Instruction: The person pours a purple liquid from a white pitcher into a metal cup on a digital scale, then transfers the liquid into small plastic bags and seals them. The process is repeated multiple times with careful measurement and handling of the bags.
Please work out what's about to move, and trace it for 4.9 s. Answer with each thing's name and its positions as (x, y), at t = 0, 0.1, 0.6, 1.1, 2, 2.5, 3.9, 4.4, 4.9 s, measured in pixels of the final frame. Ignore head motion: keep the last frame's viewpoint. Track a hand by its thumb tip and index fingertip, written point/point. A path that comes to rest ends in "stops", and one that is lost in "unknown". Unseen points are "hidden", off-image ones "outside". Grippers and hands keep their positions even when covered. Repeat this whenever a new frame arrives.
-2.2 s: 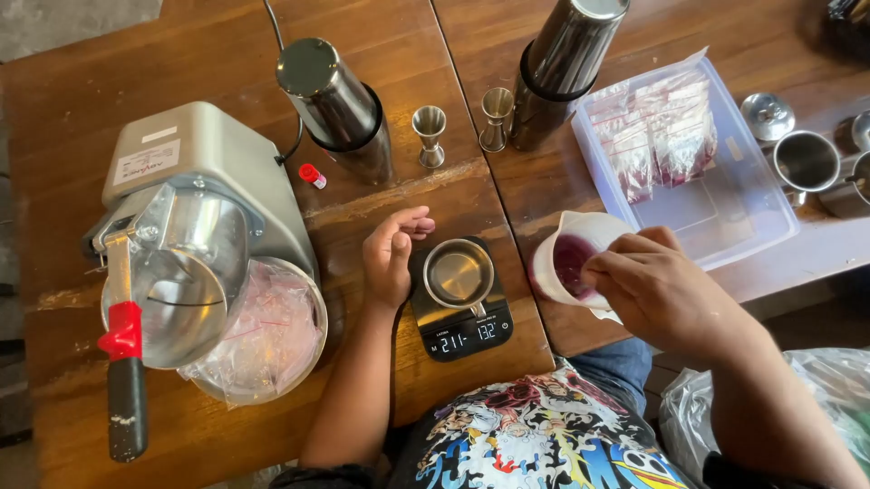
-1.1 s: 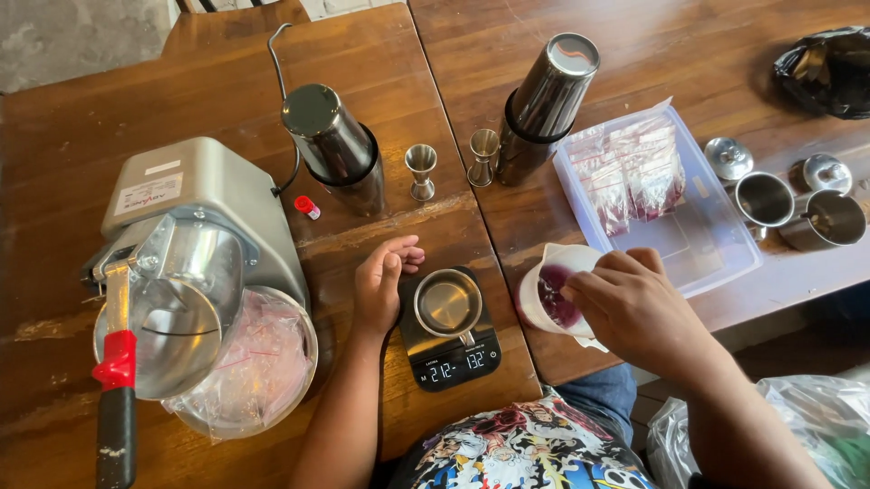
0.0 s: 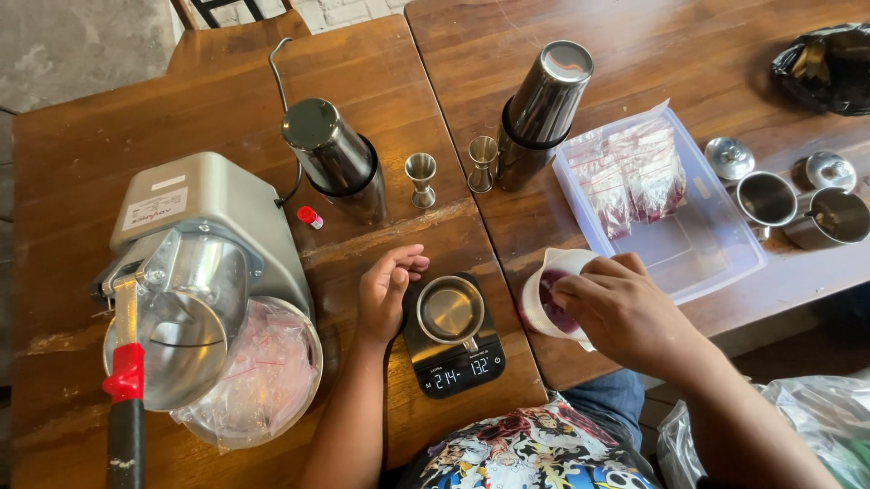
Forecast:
metal spoon: (551, 288) (551, 288) (554, 287) (555, 294) (554, 307) (552, 302) (558, 311) (558, 294) (550, 296)
left hand: (401, 268)/(420, 248) (401, 268)/(420, 248) (400, 268)/(421, 247) (397, 267)/(419, 248) (393, 266)/(420, 247) (392, 265)/(419, 247) (403, 270)/(391, 232) (398, 268)/(395, 239) (390, 259)/(397, 241)
right hand: (570, 308)/(561, 303) (563, 318)/(555, 318) (573, 304)/(564, 301) (581, 308)/(572, 306) (572, 311)/(559, 314) (577, 313)/(568, 314) (578, 313)/(565, 308) (575, 286)/(580, 294) (563, 293)/(551, 280)

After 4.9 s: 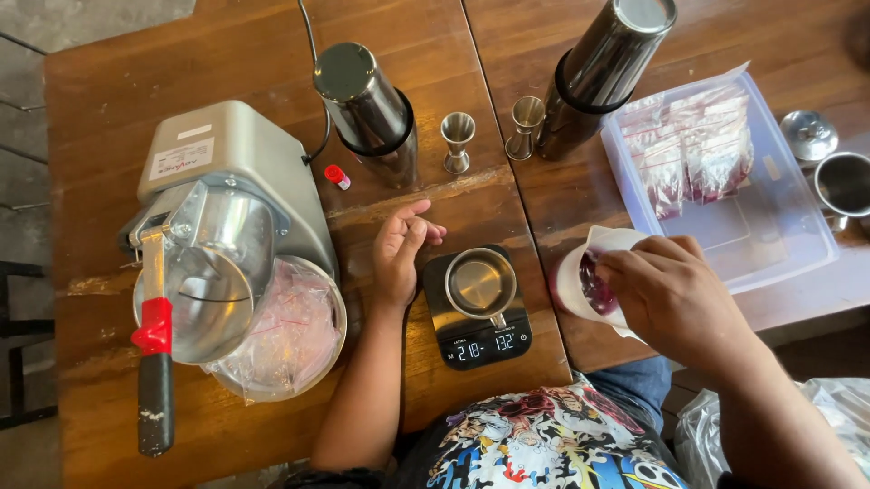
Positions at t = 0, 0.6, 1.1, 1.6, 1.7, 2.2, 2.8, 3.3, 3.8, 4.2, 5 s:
white plastic measuring pitcher: (595, 276) (595, 276) (595, 276) (595, 276) (595, 276) (603, 258) (521, 287) (487, 290) (484, 291) (569, 272) (525, 324)
metal spoon: (593, 276) (597, 297) (599, 303) (638, 301) (640, 302) (642, 278) (609, 265) (597, 252) (615, 250) (663, 275) (671, 298)
left hand: (421, 224)/(429, 206) (414, 234)/(438, 212) (419, 228)/(438, 210) (419, 229)/(436, 213) (419, 230)/(437, 212) (422, 229)/(438, 212) (433, 239)/(445, 228) (436, 243)/(447, 226) (436, 239)/(446, 227) (426, 235)/(444, 224) (363, 327)/(358, 319)
right hand: (608, 274)/(595, 259) (611, 309)/(607, 314) (612, 310)/(608, 300) (664, 303)/(643, 285) (664, 306)/(638, 292) (651, 261)/(646, 274) (589, 270)/(590, 270) (567, 267)/(581, 265) (583, 260)/(595, 267) (673, 247)/(667, 262) (657, 323)/(656, 285)

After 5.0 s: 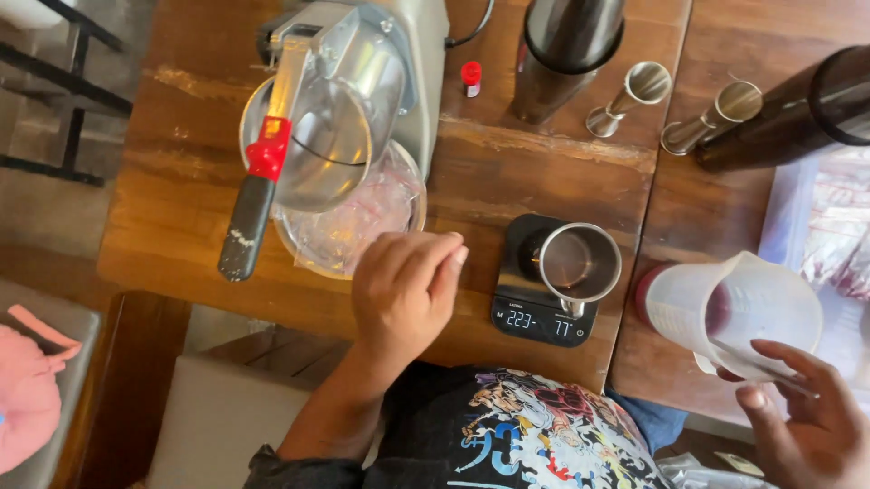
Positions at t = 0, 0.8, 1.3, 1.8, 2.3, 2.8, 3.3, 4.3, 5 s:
metal spoon: (761, 367) (813, 301) stops
small clear zip bag: hidden (378, 232) (635, 332) (666, 282) (688, 275) (686, 290) (669, 305) (659, 318) (705, 242)
left hand: (460, 247)/(457, 237) (390, 213)/(390, 203) (564, 346)/(603, 326) (652, 293)/(680, 263) (698, 305)/(666, 281) (686, 334)/(718, 271) (681, 367)/(703, 274) (681, 312)/(687, 301) (667, 229)/(689, 220)

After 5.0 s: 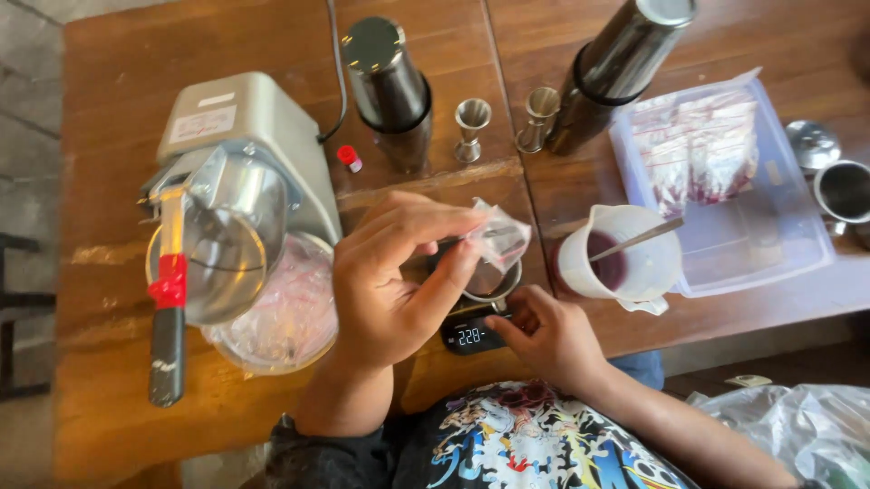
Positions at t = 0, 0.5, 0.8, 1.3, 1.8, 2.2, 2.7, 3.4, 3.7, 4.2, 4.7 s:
small steel cup with handle: (491, 276) (493, 267) (544, 261) (546, 228) (523, 230) (526, 224) (515, 224) (507, 226) (507, 227) (561, 260) (486, 274)
small clear zip bag: (498, 236) (476, 219) (461, 234) (494, 263) (483, 261) (483, 262) (483, 263) (481, 260) (480, 261) (416, 215) (409, 193)
left hand: (471, 237)/(480, 226) (459, 224)/(449, 214) (444, 243)/(444, 230) (481, 269)/(478, 260) (477, 263)/(472, 256) (475, 264)/(474, 253) (476, 264)/(473, 248) (477, 263)/(473, 249) (477, 263)/(470, 250) (394, 225)/(395, 209) (362, 205)/(379, 178)
right hand: (489, 323)/(511, 309) (512, 312)/(520, 321) (571, 317)/(561, 317) (569, 280)/(572, 276) (552, 268)/(563, 277) (546, 265)/(559, 270) (533, 269)/(548, 275) (524, 273)/(537, 281) (524, 274)/(534, 277) (589, 323)/(586, 321) (499, 323)/(511, 334)

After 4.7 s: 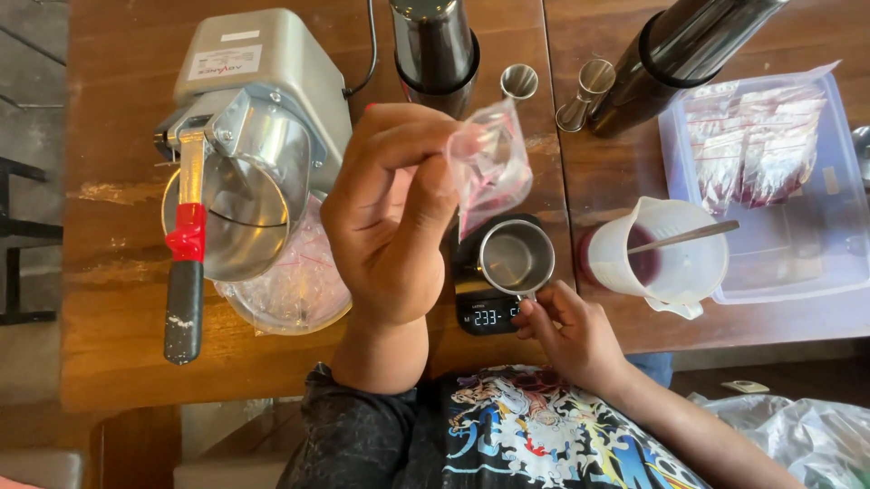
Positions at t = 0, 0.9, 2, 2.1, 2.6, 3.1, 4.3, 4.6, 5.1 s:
small steel cup with handle: (517, 257) (551, 270) stops
small clear zip bag: (489, 163) (610, 271) (660, 276) (662, 277) (667, 292) (671, 295) (649, 267) (652, 265) (640, 263)
left hand: (436, 171)/(454, 142) (593, 243)/(619, 247) (652, 271)/(650, 258) (662, 297)/(665, 255) (674, 292)/(672, 289) (660, 331)/(700, 265) (649, 270)/(655, 254) (648, 268)/(653, 259) (647, 262)/(647, 262)
right hand: (524, 309)/(535, 321) (651, 338)/(674, 257) (675, 288)/(680, 262) (684, 291)/(686, 267) (690, 318)/(695, 278) (716, 296)/(715, 273) (661, 272)/(674, 247) (675, 267)/(679, 250) (670, 270)/(676, 257)

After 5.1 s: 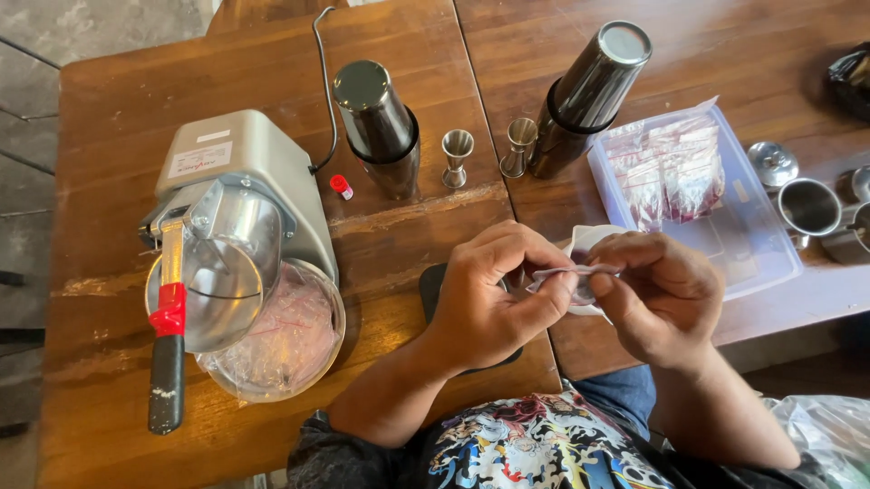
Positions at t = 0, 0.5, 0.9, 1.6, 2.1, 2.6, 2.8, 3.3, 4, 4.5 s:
metal spoon: (663, 243) (663, 243) (663, 243) (663, 243) (663, 243) (663, 243) (663, 243) (663, 243) (637, 261) (623, 273)
small clear zip bag: (571, 278) (573, 276) (587, 276) (590, 269) (647, 290) (774, 230) (720, 209) (690, 191) stops
left hand: (570, 276)/(570, 276) (586, 287)/(584, 275) (584, 279)/(573, 277) (573, 261)/(574, 253) (606, 292)/(605, 297) (483, 252)/(485, 228) (472, 271)/(476, 245) (578, 331)/(578, 268) (584, 318)/(571, 280) (572, 325)/(564, 263)
right hand: (597, 282)/(602, 270) (592, 284)/(597, 276) (589, 282)/(603, 274) (589, 312)/(591, 260) (641, 302)/(629, 291) (791, 223)/(791, 213) (734, 192)/(722, 189) (710, 185)/(713, 192) (635, 262)/(643, 248) (604, 283)/(597, 277)

